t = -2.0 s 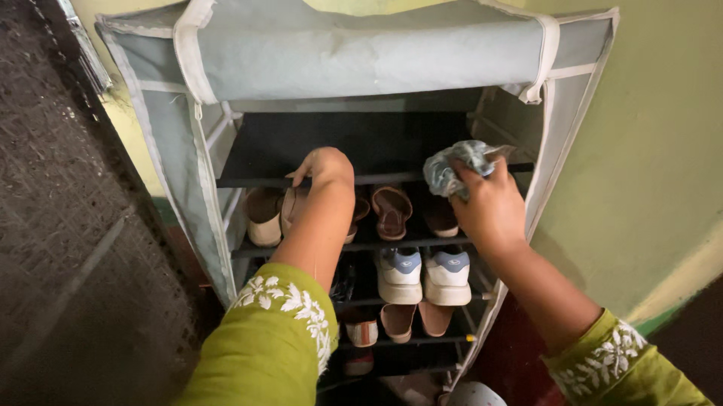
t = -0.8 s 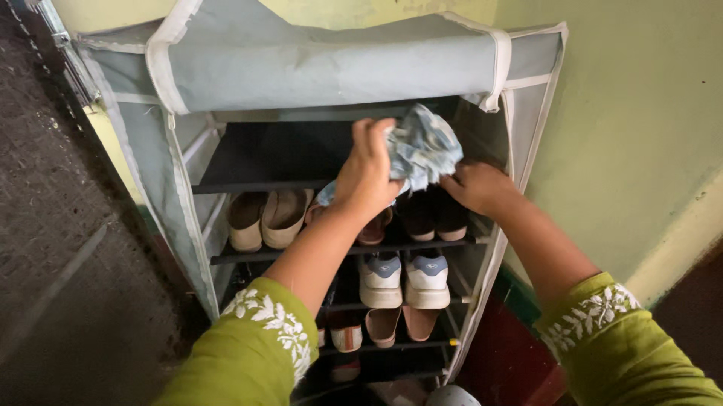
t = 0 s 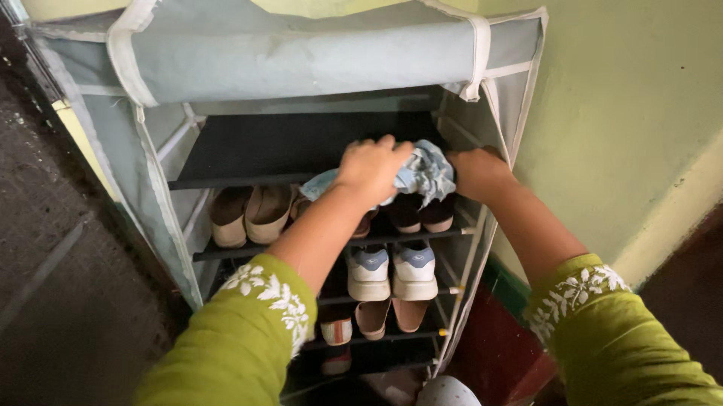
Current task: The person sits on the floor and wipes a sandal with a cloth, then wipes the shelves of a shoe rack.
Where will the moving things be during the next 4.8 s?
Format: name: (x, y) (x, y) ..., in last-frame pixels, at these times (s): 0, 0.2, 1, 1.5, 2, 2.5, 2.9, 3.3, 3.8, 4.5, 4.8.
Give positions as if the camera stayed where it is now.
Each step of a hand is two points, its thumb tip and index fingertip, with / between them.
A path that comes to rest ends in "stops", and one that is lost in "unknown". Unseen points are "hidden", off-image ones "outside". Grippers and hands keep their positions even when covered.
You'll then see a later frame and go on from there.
light blue crumpled cloth: (413, 173) (417, 176) (327, 190) (429, 180) (423, 179) (423, 180) (422, 175) (415, 128) (358, 170) (293, 160) (219, 173)
left hand: (392, 186)/(403, 154) (400, 180)/(419, 152) (308, 202)/(320, 166) (420, 186)/(430, 157) (405, 181)/(414, 162) (406, 183)/(413, 164) (403, 180)/(411, 158) (416, 129)/(382, 78) (333, 174)/(328, 154) (153, 189)/(83, 173) (144, 193)/(100, 175)
right hand: (453, 180)/(451, 168) (452, 179)/(452, 171) (438, 184)/(447, 164) (445, 182)/(449, 178) (448, 181)/(449, 180) (449, 181)/(447, 171) (445, 179)/(447, 167) (396, 185)/(428, 109) (364, 188)/(371, 137) (282, 164)/(292, 133) (202, 172)/(212, 122)

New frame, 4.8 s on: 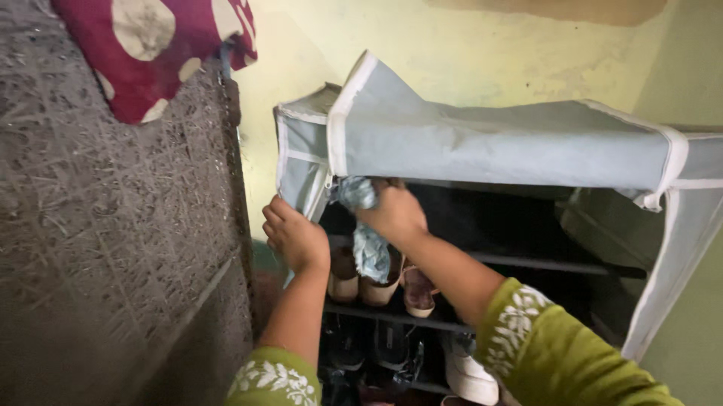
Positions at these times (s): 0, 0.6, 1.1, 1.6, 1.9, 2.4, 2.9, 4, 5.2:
light blue crumpled cloth: (364, 220) (390, 211) (430, 214) (364, 218) (416, 204) (429, 218) (379, 219) (371, 224) (486, 211)
right hand: (352, 216)/(370, 176) (395, 214)/(382, 192) (430, 220)/(417, 204) (401, 236)/(374, 226) (425, 214)/(415, 194) (448, 231)/(435, 219) (406, 235)/(384, 226) (394, 246)/(368, 225) (437, 221)/(435, 199)

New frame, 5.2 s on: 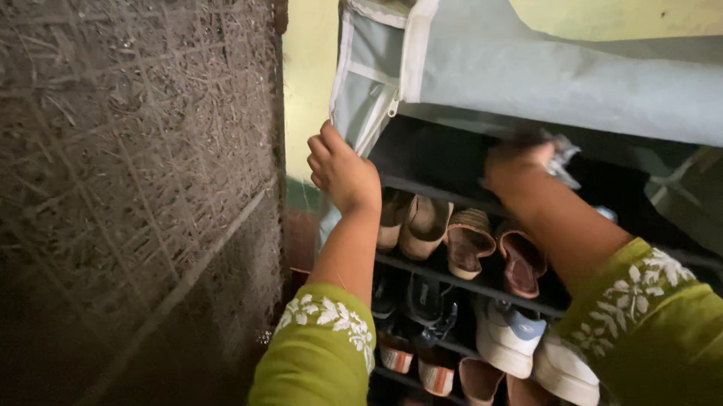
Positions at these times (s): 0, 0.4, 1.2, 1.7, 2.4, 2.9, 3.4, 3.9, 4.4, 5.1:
light blue crumpled cloth: (551, 156) (473, 177) (669, 245) (680, 282) outside outside outside outside outside outside
left hand: (352, 155)/(327, 122) (349, 170)/(324, 137) (347, 167)/(323, 136) (339, 170)/(309, 137) outside outside outside outside outside outside
right hand: (490, 163)/(489, 137) (493, 192)/(486, 183) (705, 291)/(648, 239) (678, 348)/(675, 290) outside outside outside outside outside outside

